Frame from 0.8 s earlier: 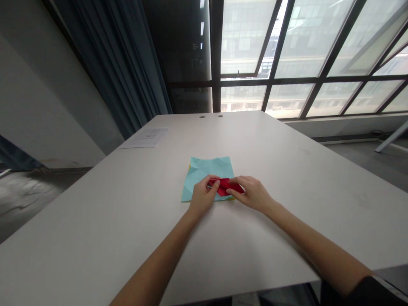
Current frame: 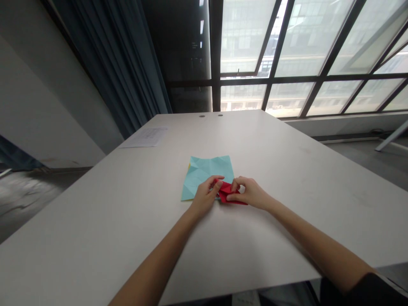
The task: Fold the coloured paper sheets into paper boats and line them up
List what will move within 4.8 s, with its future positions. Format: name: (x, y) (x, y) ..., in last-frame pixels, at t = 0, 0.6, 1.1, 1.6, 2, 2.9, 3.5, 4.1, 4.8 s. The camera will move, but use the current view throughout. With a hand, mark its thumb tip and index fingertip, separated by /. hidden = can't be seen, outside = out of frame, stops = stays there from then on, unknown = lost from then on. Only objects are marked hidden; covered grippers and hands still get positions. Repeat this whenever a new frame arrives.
red paper sheet: (227, 192) (231, 194) (224, 189) (215, 183) (213, 175) (230, 197) (229, 188) (226, 178) (226, 178)
left hand: (222, 181)/(224, 179) (226, 187)/(226, 189) (219, 180)/(219, 187) (209, 176)/(209, 186) (196, 171)/(198, 175) (220, 180)/(220, 185) (224, 185)/(217, 175) (212, 177)/(209, 173) (209, 175)/(208, 174)
right hand: (227, 197)/(235, 194) (235, 175)/(239, 177) (228, 196)/(233, 194) (229, 191)/(227, 190) (232, 194)/(229, 194) (232, 190)/(226, 186) (234, 181)/(229, 177) (240, 175)/(239, 172) (242, 172)/(241, 175)

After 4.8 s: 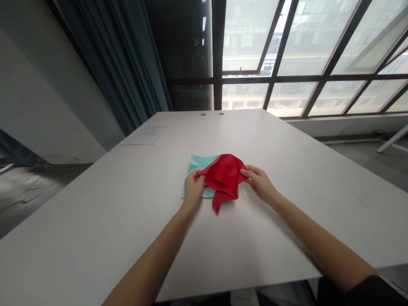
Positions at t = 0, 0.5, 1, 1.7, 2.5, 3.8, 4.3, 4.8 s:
red paper sheet: (225, 176) (227, 176) (220, 165) (214, 161) (215, 166) (221, 175) (238, 170) (233, 170)
left hand: (208, 173)/(207, 172) (208, 174)/(206, 174) (204, 172)/(199, 175) (203, 174)/(202, 170) (206, 173)/(204, 169) (213, 172)/(214, 168) (215, 174)/(214, 179) (214, 181)/(213, 173)
right hand: (242, 170)/(241, 174) (244, 169)/(248, 165) (230, 180)/(231, 177) (243, 178)/(237, 164) (245, 174)/(240, 174) (239, 179)/(232, 166) (251, 175)/(245, 153) (249, 174)/(242, 152)

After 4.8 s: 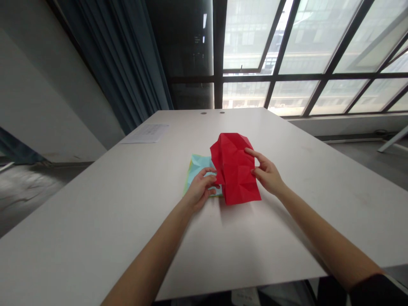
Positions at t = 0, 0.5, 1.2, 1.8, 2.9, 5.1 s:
red paper sheet: (236, 168) (217, 173) (213, 175) (212, 175) (148, 169) hidden
stack of light blue and yellow paper sheets: (203, 170) (203, 170) (203, 170) (203, 170) (158, 186) (118, 188)
left hand: (217, 179)/(215, 172) (193, 178)/(196, 182) (213, 186)/(212, 178) unknown
right hand: (252, 172)/(245, 151) (241, 174)/(230, 166) (230, 179)/(228, 169) (229, 184)/(230, 167) (249, 174)/(245, 162) unknown

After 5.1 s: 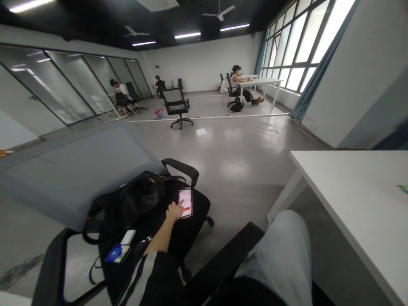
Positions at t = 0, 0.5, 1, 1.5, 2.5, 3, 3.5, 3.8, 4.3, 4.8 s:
left hand: (181, 206)/(183, 202) (225, 184)/(227, 184) unknown

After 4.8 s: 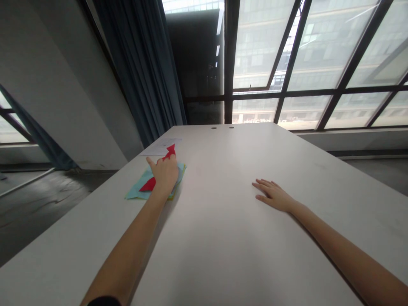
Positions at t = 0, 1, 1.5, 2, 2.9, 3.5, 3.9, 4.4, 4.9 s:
red paper sheet: (159, 171) (234, 191) (239, 193) (239, 195) (240, 192) (240, 192) (241, 190) (244, 199) (244, 199)
left hand: (175, 163)/(174, 162) (232, 196)/(236, 194) (228, 200)/(229, 187) (227, 202)/(225, 183) (220, 190)/(218, 184) (218, 187)/(219, 185) (216, 186)/(218, 184) (217, 189)/(221, 188) (229, 193)/(232, 194)

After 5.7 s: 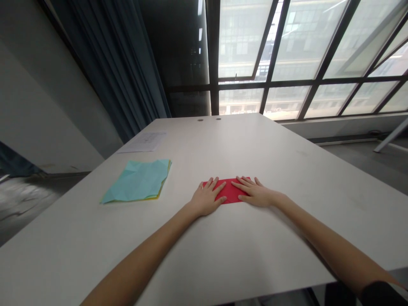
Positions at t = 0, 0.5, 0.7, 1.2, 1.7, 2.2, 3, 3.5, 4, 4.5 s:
right hand: (238, 197)/(232, 183) (243, 204)/(237, 182) (245, 206)/(236, 184) (244, 186)/(243, 188) (256, 170)/(253, 170) (246, 188)/(243, 182) (247, 183)/(246, 174) (251, 181)/(246, 182) (247, 181)/(238, 180) (234, 198)/(228, 184)

